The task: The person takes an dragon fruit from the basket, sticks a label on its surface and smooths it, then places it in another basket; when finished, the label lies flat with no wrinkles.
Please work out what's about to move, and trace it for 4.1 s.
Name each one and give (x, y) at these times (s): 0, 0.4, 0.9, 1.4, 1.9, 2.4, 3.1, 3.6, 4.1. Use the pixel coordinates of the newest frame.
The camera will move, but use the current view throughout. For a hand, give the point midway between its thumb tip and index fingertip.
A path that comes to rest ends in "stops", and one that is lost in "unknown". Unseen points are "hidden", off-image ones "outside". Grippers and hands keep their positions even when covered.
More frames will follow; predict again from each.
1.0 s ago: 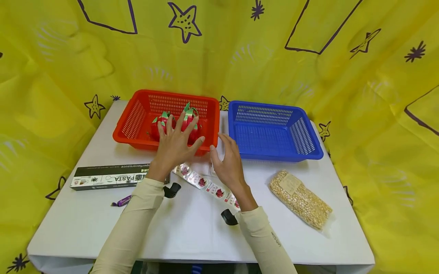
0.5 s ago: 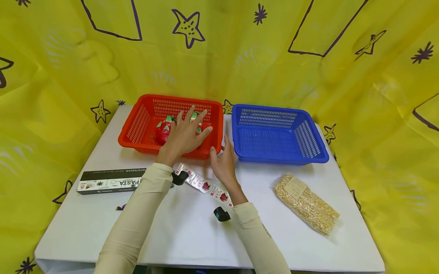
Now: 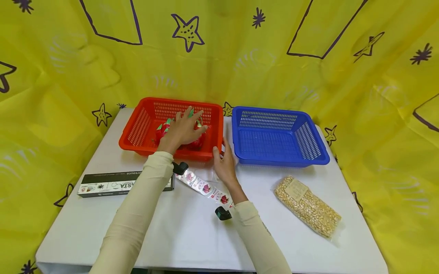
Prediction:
red dragon fruit with green tips: (194, 135) (194, 134) (195, 135) (196, 135) (196, 136) (197, 129) (197, 131) (191, 161) (189, 197)
left hand: (207, 119) (207, 120) (207, 124) (207, 127) (206, 125) (209, 121) (207, 114) (201, 145) (202, 183)

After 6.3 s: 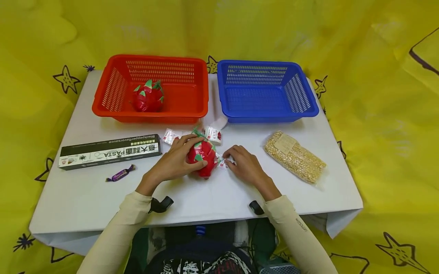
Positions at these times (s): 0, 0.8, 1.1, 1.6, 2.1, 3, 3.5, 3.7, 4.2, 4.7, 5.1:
red dragon fruit with green tips: (202, 158) (199, 153) (198, 154) (198, 154) (199, 154) (197, 153) (199, 152) (200, 154) (198, 153) (196, 152) (193, 151)
white fruit label sticker: hidden (229, 160) (227, 151) (205, 158) (199, 157) (203, 155) (201, 155) (202, 156) (198, 158) (192, 157) (185, 155)
strip of fruit labels: (219, 161) (219, 158) (220, 157) (172, 134) stops
left hand: (207, 151) (204, 147) (204, 146) (204, 141) (204, 140) (206, 148) (205, 151) (206, 147) (203, 140) (199, 139) (196, 137)
right hand: (227, 160) (229, 151) (235, 148) (216, 151) (210, 152) (208, 139) (210, 147) (211, 147) (210, 139) (206, 144) (205, 137)

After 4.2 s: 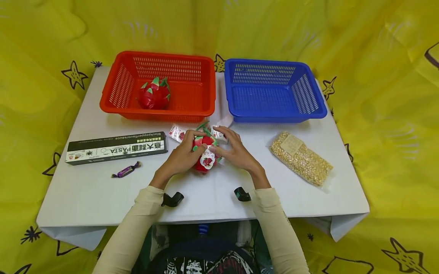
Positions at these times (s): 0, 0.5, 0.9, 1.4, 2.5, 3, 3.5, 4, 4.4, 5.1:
red dragon fruit with green tips: (204, 152) (201, 151) (198, 150) (196, 150) (204, 153) (201, 153) (224, 151) (258, 141) (268, 110) (260, 90)
white fruit label sticker: (208, 158) (205, 154) (201, 153) (202, 150) (212, 160) (211, 154) (240, 151) (278, 141) (286, 109) (271, 96)
left hand: (209, 139) (205, 138) (202, 136) (202, 142) (198, 135) (190, 132) (209, 128) (238, 112) (239, 102) (235, 100)
right hand: (216, 139) (212, 143) (212, 136) (209, 142) (212, 143) (203, 143) (227, 143) (262, 131) (273, 101) (257, 82)

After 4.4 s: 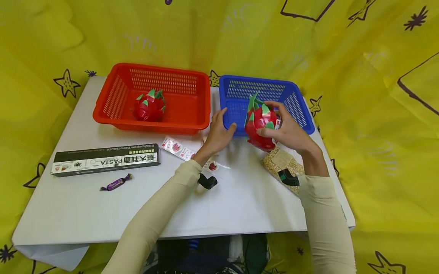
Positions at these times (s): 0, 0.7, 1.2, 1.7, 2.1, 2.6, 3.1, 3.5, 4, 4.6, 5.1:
red dragon fruit with green tips: (261, 126) (253, 106) (245, 112) (240, 113) stops
white fruit label sticker: (278, 124) (263, 110) (254, 116) (248, 117) (249, 120) (249, 119) (249, 120) hidden hidden hidden (250, 115)
left hand: (233, 115) (229, 113) (229, 109) (228, 109) (228, 109) (227, 110) (228, 109) (227, 109) (227, 108) (236, 111) (200, 95)
right hand: (266, 116) (250, 97) (242, 105) (238, 106) (240, 107) (240, 106) (240, 107) (239, 106) (240, 105) (239, 94) (215, 97)

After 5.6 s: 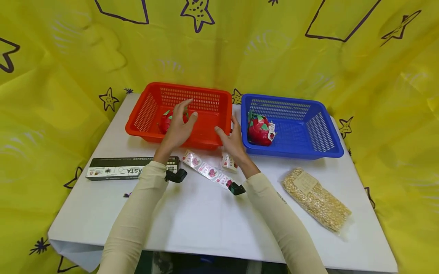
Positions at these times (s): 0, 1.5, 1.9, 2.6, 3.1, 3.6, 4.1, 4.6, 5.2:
red dragon fruit with green tips: (170, 122) (175, 122) (175, 122) (179, 117) (188, 122) (191, 172) (195, 181) (201, 173) (200, 173)
left hand: (198, 105) (182, 112) (182, 115) (187, 109) (193, 111) (199, 161) (201, 168) stops
right hand: (228, 120) (231, 123) (231, 123) (231, 124) (230, 124) (230, 123) (230, 123) (229, 124) (231, 163)

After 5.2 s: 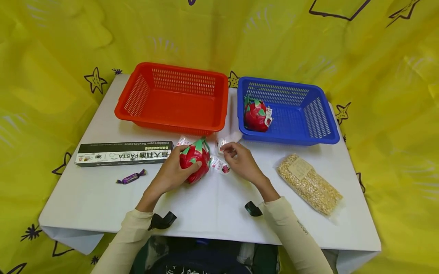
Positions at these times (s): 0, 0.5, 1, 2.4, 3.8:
white fruit label sticker: (223, 167) hidden hidden hidden (201, 170)
strip of fruit labels: (216, 163) (216, 163) (215, 162) (217, 163) (185, 143)
right hand: (227, 151) (223, 164) (221, 162) (222, 160) (209, 165)

